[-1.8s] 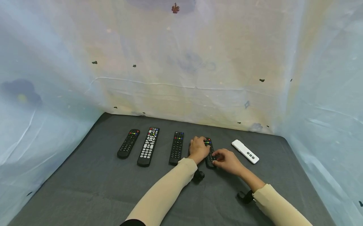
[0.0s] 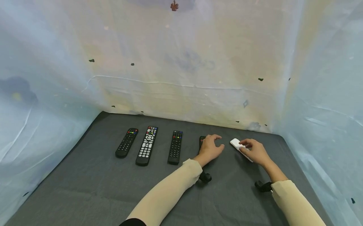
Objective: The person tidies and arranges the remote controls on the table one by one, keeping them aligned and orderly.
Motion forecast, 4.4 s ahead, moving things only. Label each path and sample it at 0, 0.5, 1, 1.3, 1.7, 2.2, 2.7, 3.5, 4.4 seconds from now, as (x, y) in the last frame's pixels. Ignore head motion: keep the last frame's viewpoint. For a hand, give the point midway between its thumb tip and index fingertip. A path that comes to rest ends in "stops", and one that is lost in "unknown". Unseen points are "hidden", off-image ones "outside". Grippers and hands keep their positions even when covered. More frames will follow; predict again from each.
left hand: (221, 141) (236, 154) (247, 158) (247, 157) (248, 157) (247, 158) (242, 159) (238, 157) (233, 153)
right hand: (238, 146) (238, 141) (235, 140) (233, 140) (233, 142) (235, 141) (239, 142) (242, 145) (249, 156)

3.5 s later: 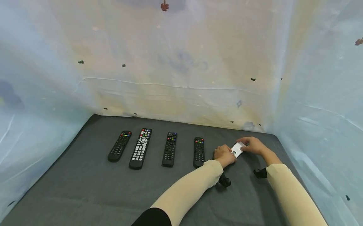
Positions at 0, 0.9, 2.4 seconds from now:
left hand: (233, 157) (228, 153) (225, 150)
right hand: (237, 145) (244, 156) (234, 163)

